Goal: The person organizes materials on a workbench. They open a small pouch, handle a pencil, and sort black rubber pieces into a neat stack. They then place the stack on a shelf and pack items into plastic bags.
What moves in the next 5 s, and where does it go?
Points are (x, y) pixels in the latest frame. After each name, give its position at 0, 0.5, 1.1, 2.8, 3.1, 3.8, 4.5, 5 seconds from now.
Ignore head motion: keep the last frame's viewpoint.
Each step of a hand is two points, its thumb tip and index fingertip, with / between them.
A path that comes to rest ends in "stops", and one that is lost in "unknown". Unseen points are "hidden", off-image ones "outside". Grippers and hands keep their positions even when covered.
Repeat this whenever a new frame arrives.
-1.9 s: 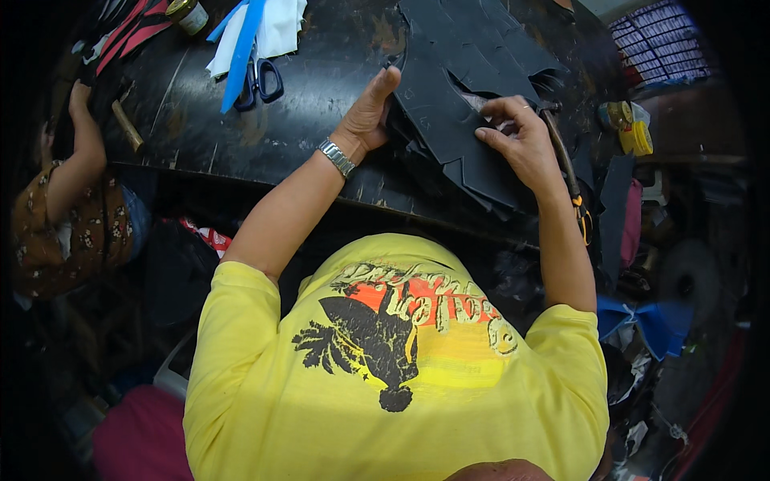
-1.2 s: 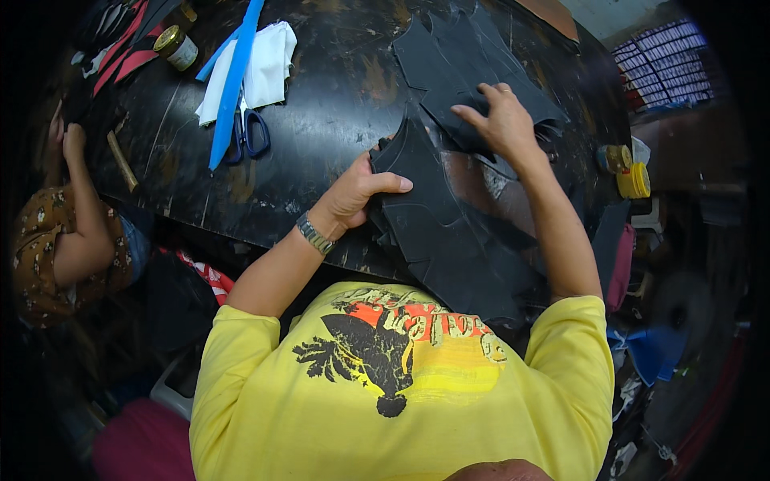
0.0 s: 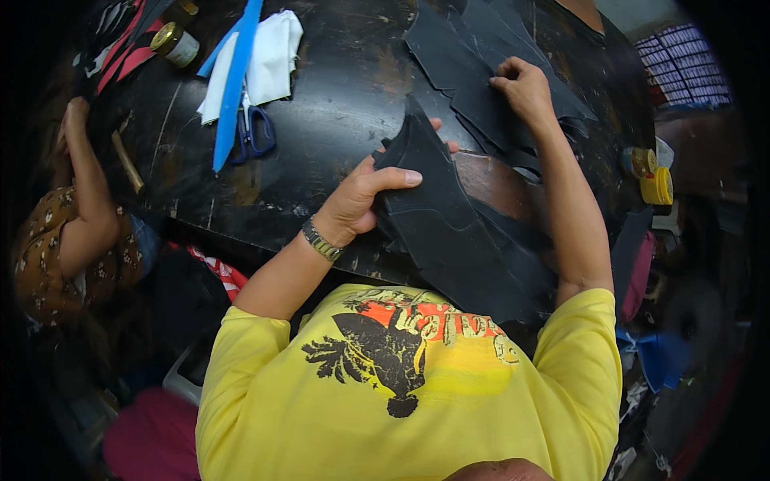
thick stack of black rubber pieces: (451, 228) (450, 232) (415, 215) (456, 242) stops
black rubber cutout: (469, 82) (465, 80) (441, 198) hidden hidden hidden hidden hidden
black rubber cutout: hidden hidden hidden (507, 64) (545, 108) hidden hidden hidden
black rubber cutout: hidden hidden hidden hidden hidden (523, 60) (518, 69) (530, 83)
left hand: (418, 174)/(433, 125) (418, 177)/(436, 131) (365, 139)/(403, 120) (401, 205)/(394, 168) (386, 182)/(394, 159) (389, 208)/(375, 155) (389, 210)/(374, 157) (393, 201)/(382, 153)
right hand: (492, 80)/(497, 75) (489, 85)/(494, 81) (513, 212)/(514, 186) (515, 63)/(529, 56) (561, 84)/(568, 77) (523, 70)/(549, 57) (526, 72)/(539, 70) (541, 70)/(554, 70)

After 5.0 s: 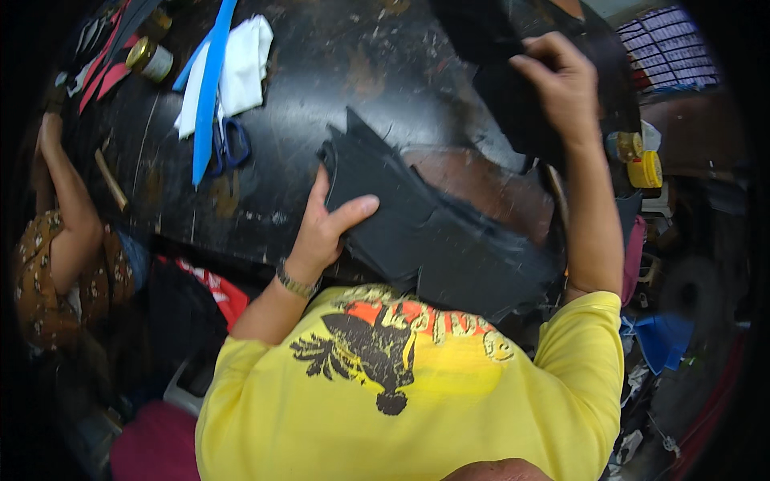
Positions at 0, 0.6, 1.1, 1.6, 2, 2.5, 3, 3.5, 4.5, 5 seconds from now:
thick stack of black rubber pieces: (436, 234) (437, 235) (432, 233) (431, 230) (434, 233) (430, 229) (428, 226) (420, 231) (421, 232) (414, 232)
black rubber cutout: hidden (499, 52) (485, 64) (489, 54) (527, 92) hidden hidden hidden hidden hidden
black rubber cutout: hidden hidden hidden hidden hidden (504, 64) (490, 65) (423, 197) hidden hidden
left hand: (370, 202)/(357, 154) (361, 208)/(346, 149) (359, 208)/(343, 147) (360, 208)/(349, 150) (337, 201)/(349, 151) (356, 208)/(360, 173) (360, 196)/(371, 172) (299, 173)/(365, 153) (331, 180)/(367, 168) (333, 181)/(369, 164)
right hand: (516, 59)/(530, 57) (507, 68)/(525, 48) (493, 73)/(510, 61) (497, 66)/(513, 64) (541, 127)/(546, 97) (509, 66)/(530, 53) (486, 56)/(501, 37) (474, 218)/(475, 180) (487, 231)/(494, 205) (579, 189)/(573, 169)

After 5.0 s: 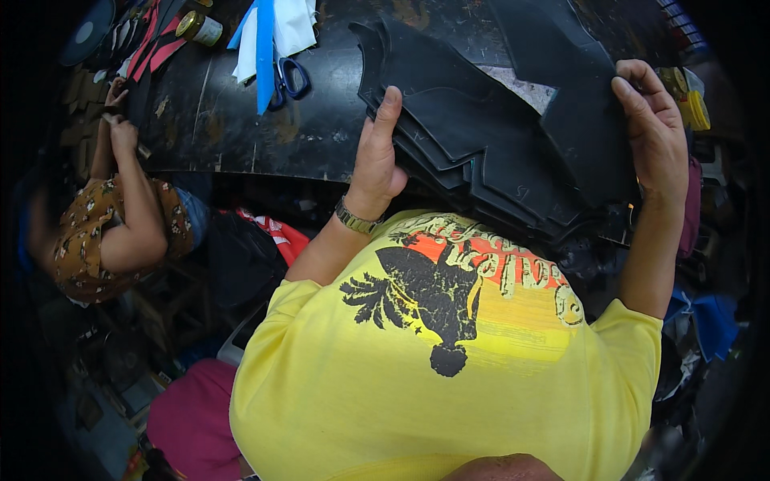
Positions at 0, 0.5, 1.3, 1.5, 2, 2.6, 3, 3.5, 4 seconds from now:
thick stack of black rubber pieces: (472, 138) (469, 131) (481, 137) (488, 141) (476, 168) (509, 133) (506, 124) (507, 105) (539, 135)
black rubber cutout: (575, 96) (574, 107) (488, 129) hidden hidden hidden hidden hidden hidden
left hand: (388, 86)/(422, 81) (382, 85)/(412, 81) (402, 99)/(418, 91) (418, 115)/(418, 90) (411, 164)/(416, 120) (448, 191)/(430, 104) (470, 180)/(405, 57) (454, 139)/(399, 26) (510, 160)/(584, 106)
right hand: (621, 83)/(612, 68) (607, 69)/(609, 63) (534, 155)/(525, 100) (537, 166)/(531, 107) (523, 225)/(519, 139) (570, 219)/(577, 106) (550, 185)/(566, 85) (556, 169)/(559, 78) (541, 176)/(537, 88)

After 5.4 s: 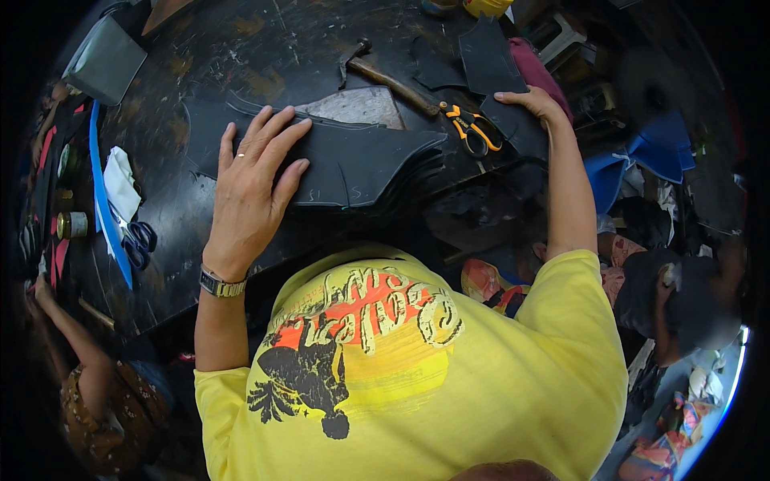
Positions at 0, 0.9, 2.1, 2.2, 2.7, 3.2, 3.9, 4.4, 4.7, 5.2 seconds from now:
thick stack of black rubber pieces: (331, 159) (294, 148) (223, 174) (221, 128) (267, 64) (286, 54) (279, 95) (324, 147) (340, 187) (392, 278)
thin stack of black rubber pieces: (493, 75) (285, 64) (254, 84) hidden hidden hidden hidden hidden hidden hidden
left hand: (299, 162)/(302, 123) (338, 174)/(321, 126) (238, 200)/(244, 166) (210, 139)/(224, 111) (244, 58)/(255, 64) (253, 51)/(255, 63) (214, 84)/(247, 62) (298, 169)/(296, 140) (308, 208)/(311, 156) (368, 289)/(380, 243)
right hand: (498, 98)/(509, 92) (287, 74)/(293, 48) (312, 226)/(276, 129) (280, 158)/(249, 86) (275, 45)/(275, 34) (282, 39)/(286, 53) (259, 6)/(252, 53) (354, 105)/(328, 118) (378, 187)/(373, 165) (435, 300)/(432, 241)

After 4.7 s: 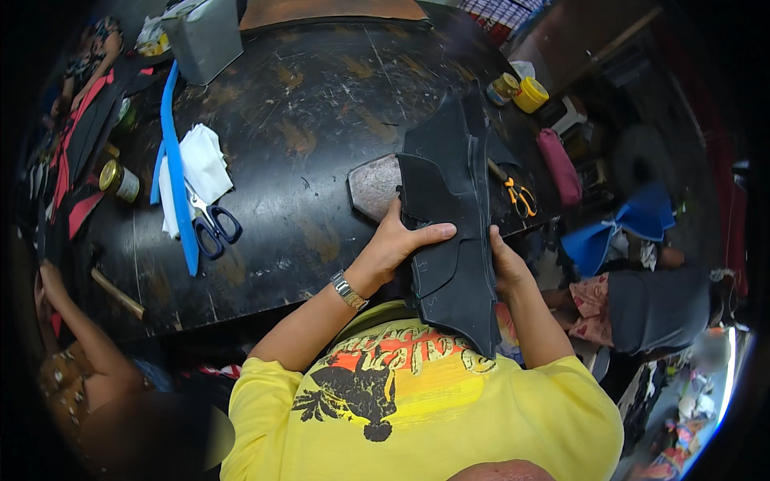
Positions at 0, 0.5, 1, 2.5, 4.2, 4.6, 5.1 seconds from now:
thick stack of black rubber pieces: (451, 222) (490, 300) (529, 415) (523, 439) outside outside outside
left hand: (450, 229)/(425, 196) (474, 296)/(470, 269) (524, 402)/(520, 387) (534, 431)/(531, 401) (515, 320)/(502, 321) (516, 317)/(504, 315) (512, 332)/(501, 325)
right hand: (487, 224)/(460, 213) (516, 306)/(495, 275) (525, 431)/(523, 408) (517, 435)/(521, 419) outside outside outside

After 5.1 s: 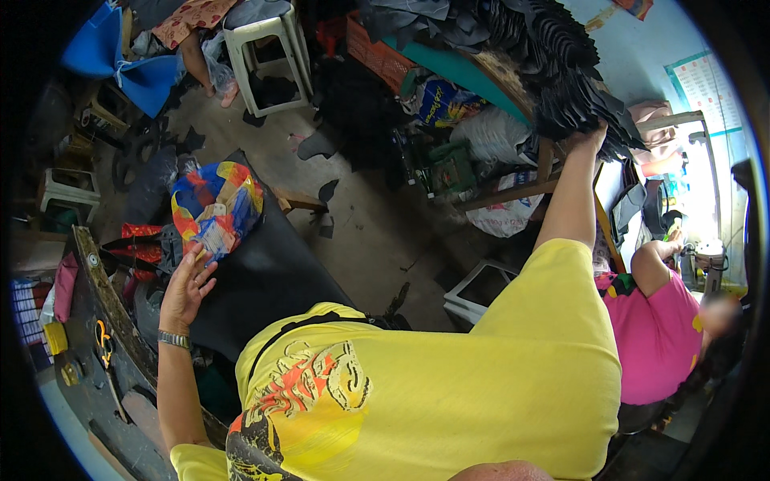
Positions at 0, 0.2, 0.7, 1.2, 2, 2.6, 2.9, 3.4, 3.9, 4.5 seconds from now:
thick stack of black rubber pieces: (584, 111) (583, 105) (584, 106) (585, 110) (571, 96) (568, 90) stops
left hand: (187, 255)/(200, 245) (198, 255)/(210, 245) (199, 267)/(211, 257) (200, 267)/(211, 256) (203, 264)/(212, 253) (202, 264)/(212, 252) (196, 274)/(206, 260) (194, 283)/(202, 267) stops
right hand: (599, 111)/(589, 102) (595, 102)/(584, 100) (599, 110)/(586, 123) (591, 108)/(579, 133) (563, 85)/(558, 116) (540, 67)/(549, 104) (559, 73)/(549, 107) (492, 54)/(507, 60) (508, 68)/(536, 21) (515, 79)/(540, 44)

